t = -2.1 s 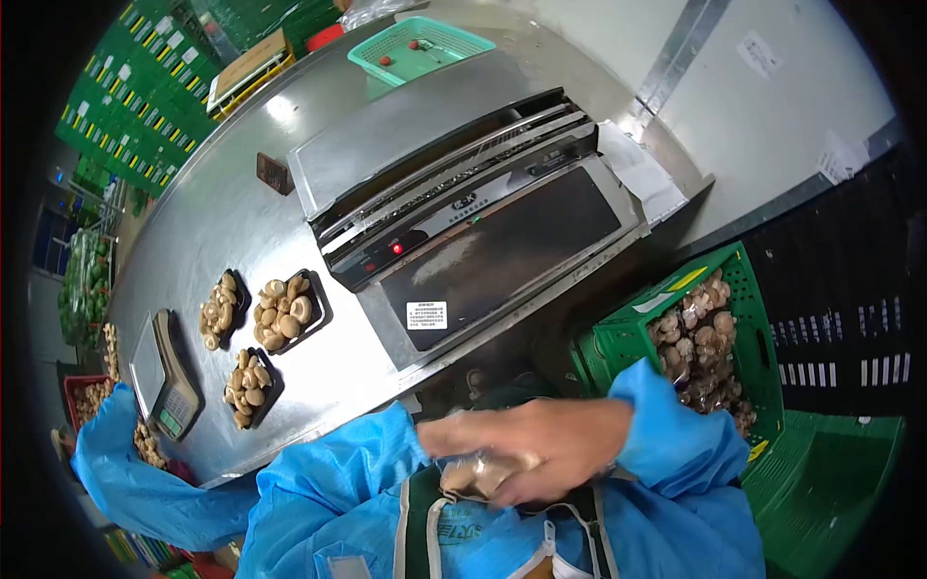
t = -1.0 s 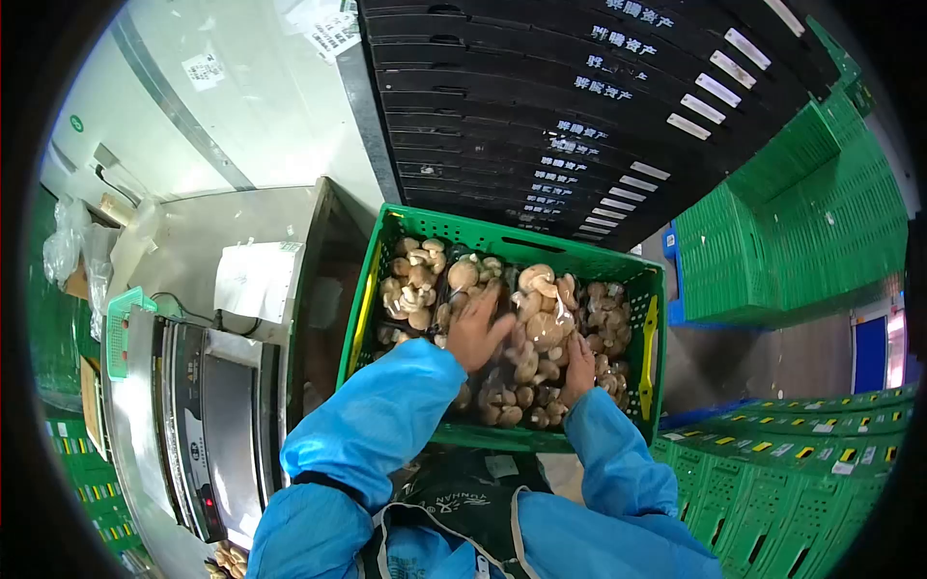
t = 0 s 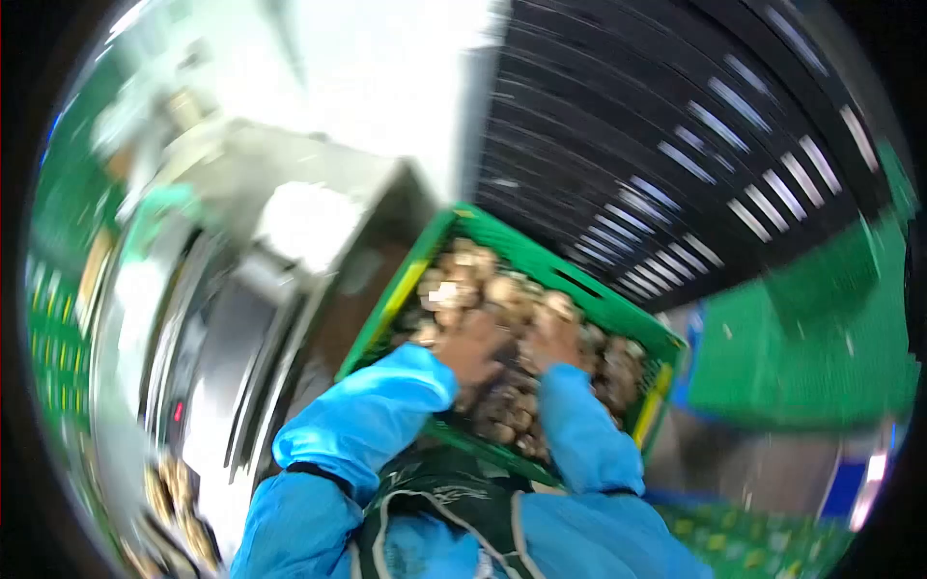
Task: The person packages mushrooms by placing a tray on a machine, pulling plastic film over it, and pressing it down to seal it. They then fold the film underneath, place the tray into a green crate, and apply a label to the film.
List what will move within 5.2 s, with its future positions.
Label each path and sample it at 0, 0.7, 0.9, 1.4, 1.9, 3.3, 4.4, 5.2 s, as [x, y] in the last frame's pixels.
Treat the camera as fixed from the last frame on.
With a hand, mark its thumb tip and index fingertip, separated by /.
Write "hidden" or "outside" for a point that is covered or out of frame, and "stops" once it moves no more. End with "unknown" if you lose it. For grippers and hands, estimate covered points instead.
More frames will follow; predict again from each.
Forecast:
black tray of mushrooms: [180, 486] [180, 486] [184, 471] [166, 477] [122, 371] [55, 357] [199, 401] [215, 412]
clear plastic film: hidden hidden hidden hidden hidden [55, 340] [183, 378] [201, 378]
left hand: [498, 368]/[508, 333] [169, 517]/[170, 514] [161, 491]/[169, 496] [141, 492]/[149, 488] [91, 398]/[100, 392] unknown
right hand: [533, 331]/[554, 306] [187, 500]/[189, 489] [187, 456]/[186, 436] [169, 462]/[165, 454] [131, 341]/[133, 332] [79, 244]/[75, 239] [201, 334]/[204, 345] [240, 336]/[249, 342]

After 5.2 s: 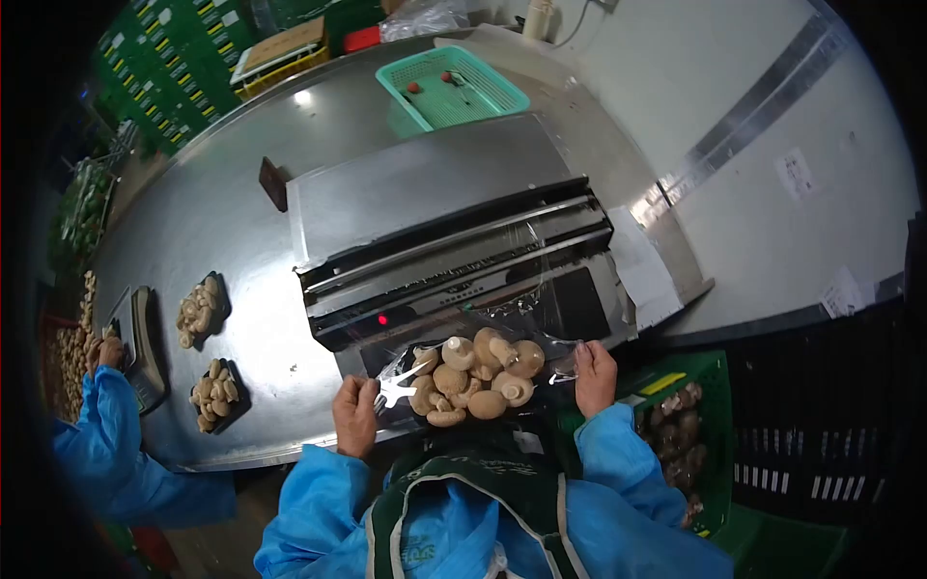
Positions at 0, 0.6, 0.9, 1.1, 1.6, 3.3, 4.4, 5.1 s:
black tray of mushrooms: [475, 379] [497, 408] [489, 537] [481, 540] [471, 506] [672, 505] hidden hidden
black tray of mushrooms: [217, 395] [217, 395] [217, 395] [217, 395] [217, 395] [217, 395] [215, 393] [403, 187]
left hand: [371, 380]/[373, 393] [456, 382]/[460, 379] [460, 493]/[501, 479] [461, 512]/[499, 534] [382, 462]/[427, 459] [683, 505]/[697, 491] [179, 401]/[190, 395] [331, 178]/[349, 182]
right hand: [581, 344]/[577, 352] [517, 399]/[506, 394] [502, 516]/[482, 502] [539, 478]/[531, 444] [534, 552]/[516, 499] [676, 515]/[687, 511] [219, 390]/[213, 358] [460, 168]/[464, 138]

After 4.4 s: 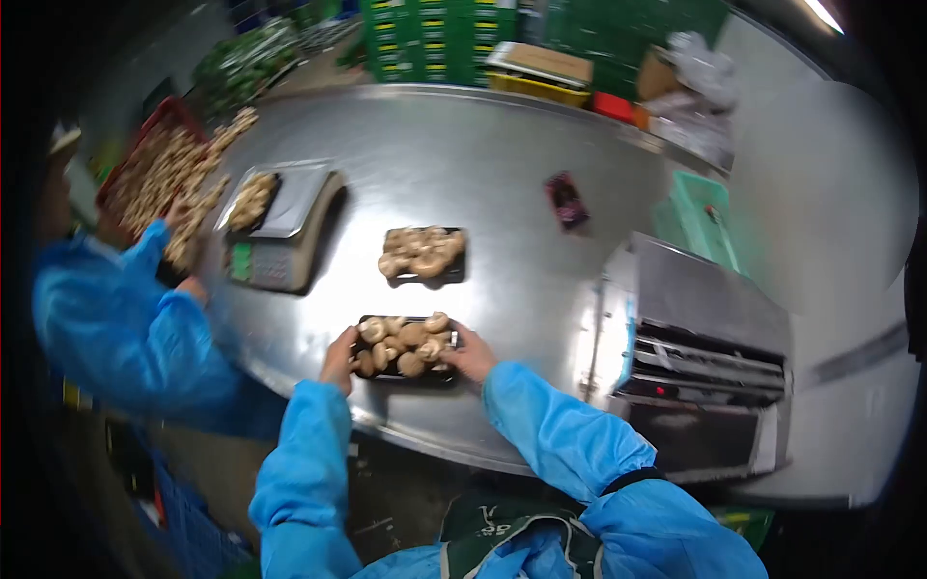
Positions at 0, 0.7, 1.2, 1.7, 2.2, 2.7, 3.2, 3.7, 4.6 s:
black tray of mushrooms: [406, 347] [719, 304] [718, 307] [718, 307] [718, 307] [717, 311] [682, 448] [693, 444] [666, 567]
clear plastic film: hidden hidden [726, 367] [796, 352] [718, 291] [717, 308] [692, 422] [710, 420] hidden
left hand: [353, 327]/[363, 326] [709, 274]/[702, 279] [672, 348]/[692, 346] [750, 322]/[751, 325] [666, 250]/[699, 244] [686, 283]/[690, 275] [644, 432]/[648, 435] [652, 421]/[646, 433] [699, 552]/[694, 545]
right hand: [440, 355]/[445, 317] [759, 319]/[757, 295] [769, 374]/[760, 365] [829, 364]/[829, 363] [753, 289]/[750, 264] [749, 312]/[746, 295] [730, 430]/[720, 435] [743, 445]/[733, 455] [689, 548]/[686, 533]

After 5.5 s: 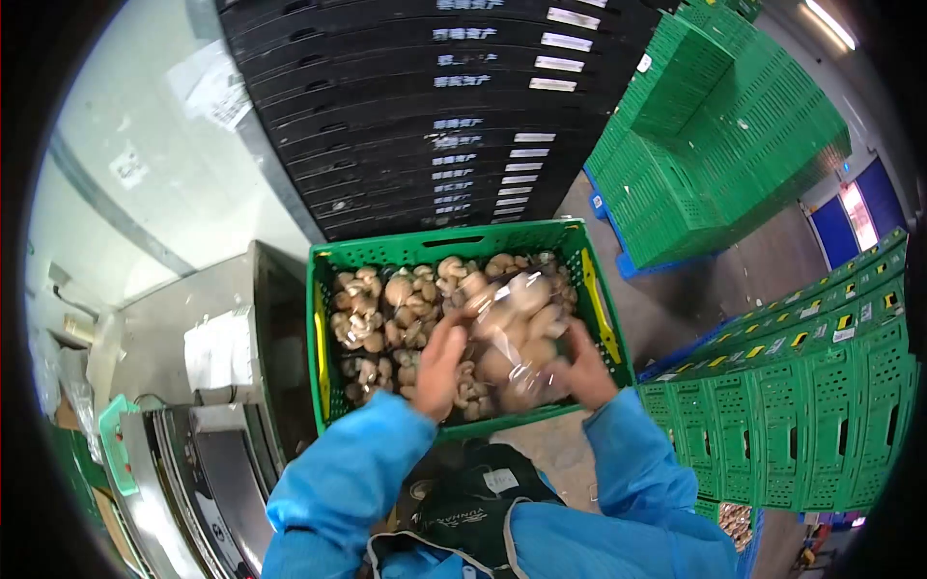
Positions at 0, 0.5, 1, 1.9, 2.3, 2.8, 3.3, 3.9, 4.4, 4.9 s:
black tray of mushrooms: [517, 336] [559, 267] [534, 277] hidden hidden hidden hidden hidden hidden hidden
black tray of mushrooms: outside outside outside outside outside [179, 545] [180, 539] [180, 539] [180, 539] [243, 558]
clear plastic film: hidden hidden hidden hidden hidden hidden [198, 553] hidden [169, 539] [213, 561]
left hand: [459, 336]/[464, 317] [517, 328]/[534, 303] [500, 347]/[500, 320] outside unknown
right hand: [539, 367]/[551, 320] [561, 271]/[581, 243] [552, 270]/[558, 247] outside outside [145, 508]/[149, 510] [167, 480]/[170, 497] unknown

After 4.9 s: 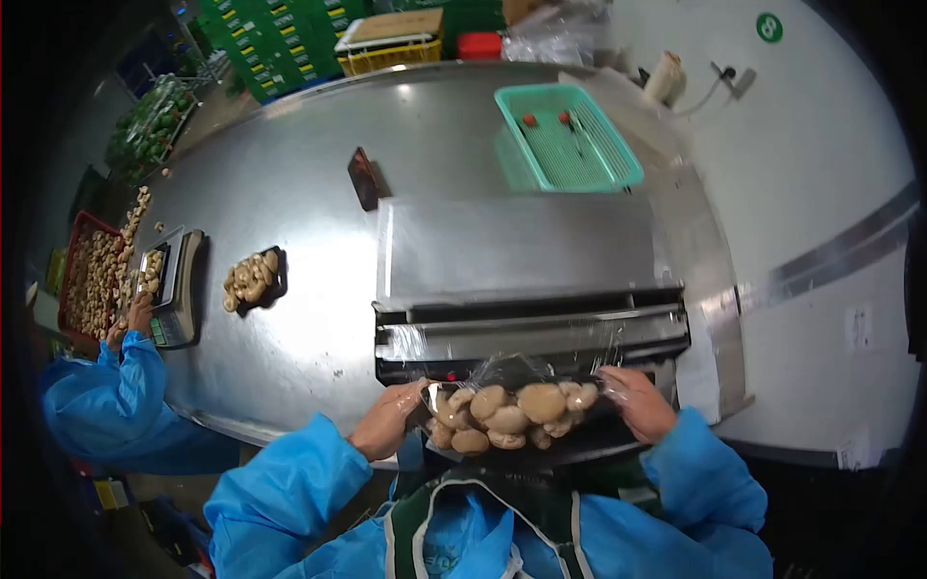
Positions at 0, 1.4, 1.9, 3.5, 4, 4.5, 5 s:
black tray of mushrooms: [510, 413] [485, 512] [477, 571] [655, 538] hidden hidden hidden
black tray of mushrooms: [152, 272] [152, 272] [152, 272] [152, 272] [152, 272] [279, 369] [364, 268]
left hand: [423, 384]/[444, 389] [451, 465]/[454, 469] [439, 548]/[457, 541] [455, 536]/[459, 527] [216, 399]/[214, 392] [221, 360]/[236, 359] [277, 237]/[306, 238]
right hand: [598, 381]/[583, 376] [519, 522]/[513, 527] outside/[469, 544] [627, 520]/[610, 514] [511, 530]/[508, 517] [266, 369]/[281, 341] [403, 255]/[422, 237]

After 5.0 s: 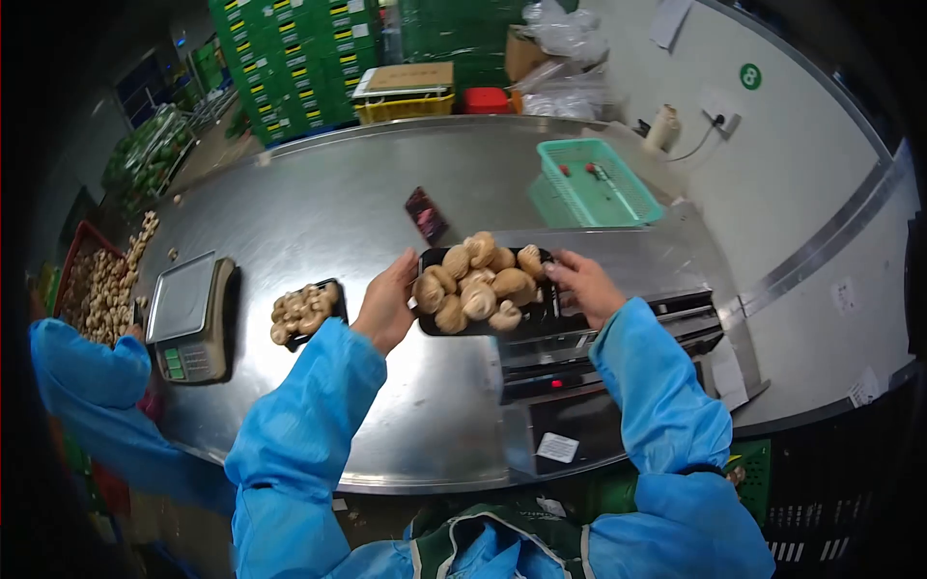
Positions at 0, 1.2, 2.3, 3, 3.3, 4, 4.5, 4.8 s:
black tray of mushrooms: [484, 287] [616, 267] [626, 309] [612, 412] [622, 445] [658, 533] [613, 578] [649, 549]
clear plastic film: hidden [633, 320] [618, 309] [608, 384] [619, 411] hidden hidden hidden
left hand: [410, 250]/[427, 256] [546, 340]/[549, 344] [564, 293]/[573, 304] [548, 418]/[546, 420] [529, 432]/[526, 442] [615, 512]/[616, 515] [599, 560]/[602, 565] [605, 521]/[630, 518]
right hand: [548, 266]/[544, 257] [705, 299]/[700, 296] [672, 282]/[655, 288] [664, 386]/[659, 392] [689, 427]/[682, 441] [674, 525]/[658, 527] outside/[602, 550] outside/[645, 534]

